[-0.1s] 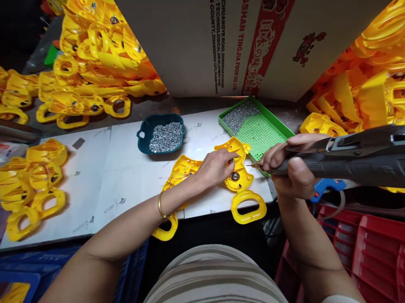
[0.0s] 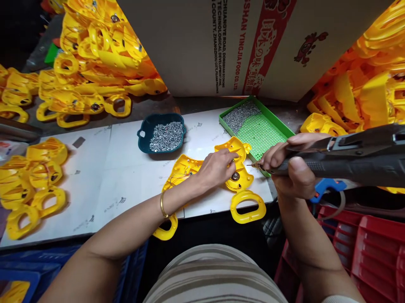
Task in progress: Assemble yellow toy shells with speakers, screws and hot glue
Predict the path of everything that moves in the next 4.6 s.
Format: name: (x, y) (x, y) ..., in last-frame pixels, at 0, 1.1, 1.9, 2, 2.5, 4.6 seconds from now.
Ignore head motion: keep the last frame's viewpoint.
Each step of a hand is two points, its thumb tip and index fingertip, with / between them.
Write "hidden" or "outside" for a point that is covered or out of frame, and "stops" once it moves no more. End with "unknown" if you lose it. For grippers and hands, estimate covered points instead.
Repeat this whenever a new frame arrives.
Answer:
grey electric screwdriver: (345, 157) (371, 150) (364, 134) (364, 133) (325, 148) (322, 147)
left hand: (232, 162)/(238, 157) (236, 155)/(236, 154) (237, 155)/(235, 157) (237, 156)/(235, 156) (237, 155)/(234, 155) (235, 159)/(232, 158)
right hand: (289, 161)/(295, 144) (316, 150)/(319, 138) (314, 133)/(314, 128) (310, 132)/(311, 129) (312, 142)/(298, 143) (252, 162)/(251, 143)

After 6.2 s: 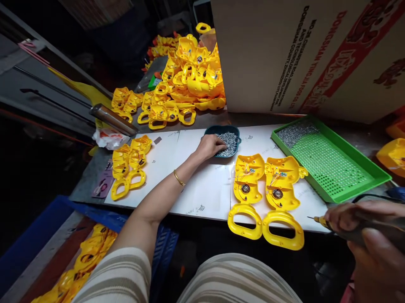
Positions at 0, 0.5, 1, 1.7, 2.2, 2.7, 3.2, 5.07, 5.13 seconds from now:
grey electric screwdriver: (377, 231) (385, 233) (393, 238) outside (404, 254) (397, 246) outside (395, 230) (389, 223)
left hand: (227, 147)/(227, 146) (227, 147)/(227, 145) (279, 222)/(281, 214) (282, 230)/(279, 207) (280, 225)/(280, 223) (282, 224)/(285, 228) (289, 244)/(285, 221) (261, 223)/(255, 186) (261, 222)/(255, 184)

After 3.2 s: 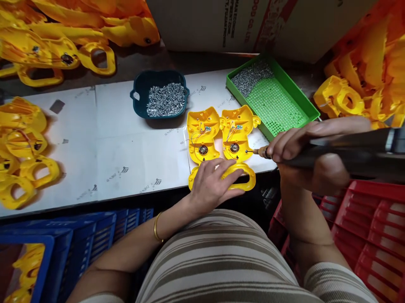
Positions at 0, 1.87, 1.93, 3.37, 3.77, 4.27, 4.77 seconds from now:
grey electric screwdriver: (351, 155) (318, 155) (315, 150) (361, 149) hidden (386, 184) (355, 173)
left hand: (243, 189)/(240, 172) (220, 180)/(210, 146) (220, 179)/(210, 144) (164, 102)/(166, 106) (232, 178)/(230, 172) (237, 180)/(236, 174) (232, 174)/(235, 169)
right hand: (325, 153)/(319, 135) (315, 156)/(312, 138) (302, 152)/(301, 135) (305, 153)/(307, 135) unknown

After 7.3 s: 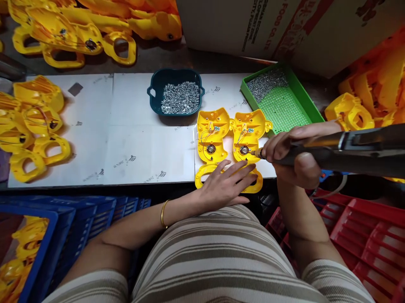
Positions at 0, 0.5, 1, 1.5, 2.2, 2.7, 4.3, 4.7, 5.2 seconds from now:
grey electric screwdriver: (348, 152) (322, 136) (317, 142) (331, 170) (322, 169) (325, 161) (344, 152) (335, 155) (328, 171)
left hand: (249, 199)/(255, 177) (244, 186)/(259, 176) (250, 193)/(258, 176) (246, 169)/(249, 162) (245, 172)/(239, 172) (249, 177)/(240, 160) (251, 194)/(261, 172) (228, 178)/(222, 147) (194, 114)/(195, 106)
right hand: (300, 157)/(300, 139) (273, 148)/(276, 130) (279, 151)/(274, 137) (341, 187)/(329, 162) (312, 187)/(296, 163) (323, 173)/(308, 145) (316, 175)/(301, 151) (338, 162)/(336, 143) unknown

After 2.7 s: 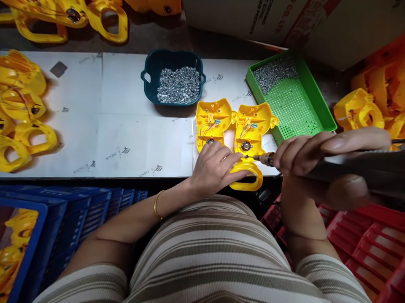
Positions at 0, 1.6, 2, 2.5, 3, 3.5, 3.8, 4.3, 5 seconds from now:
grey electric screwdriver: (354, 170) (383, 160) (356, 160) (345, 177) (335, 194) (355, 187) hidden (378, 212) (358, 207)
left hand: (249, 175)/(241, 157) (250, 191)/(262, 170) (227, 174)/(223, 142) (193, 104)/(194, 95) (188, 89)/(189, 89) (208, 132)/(208, 127) (232, 169)/(232, 163) (237, 176)/(234, 158) (233, 176)/(236, 176)
right hand: (347, 183)/(334, 149) (337, 184)/(323, 155) (356, 167)/(361, 146) unknown

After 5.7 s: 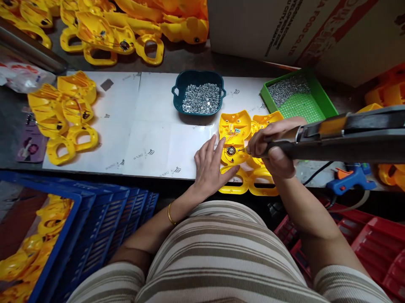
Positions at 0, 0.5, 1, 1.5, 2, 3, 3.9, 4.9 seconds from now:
grey electric screwdriver: (342, 141) (329, 135) (334, 137) (369, 156) (369, 175) outside (390, 182) (358, 157)
left hand: (241, 167)/(225, 139) (241, 167)/(226, 139) (240, 164)/(226, 138) (215, 125)/(211, 109) (210, 105)/(214, 105) (236, 159)/(240, 155) (244, 167)/(246, 167) (236, 166)/(218, 134)
right hand: (268, 153)/(270, 134) (259, 150)/(252, 138) (252, 157)/(250, 142) (341, 178)/(327, 150) (337, 191)/(323, 164) (389, 187)/(383, 157) (356, 192)/(348, 171) (299, 169)/(295, 151)

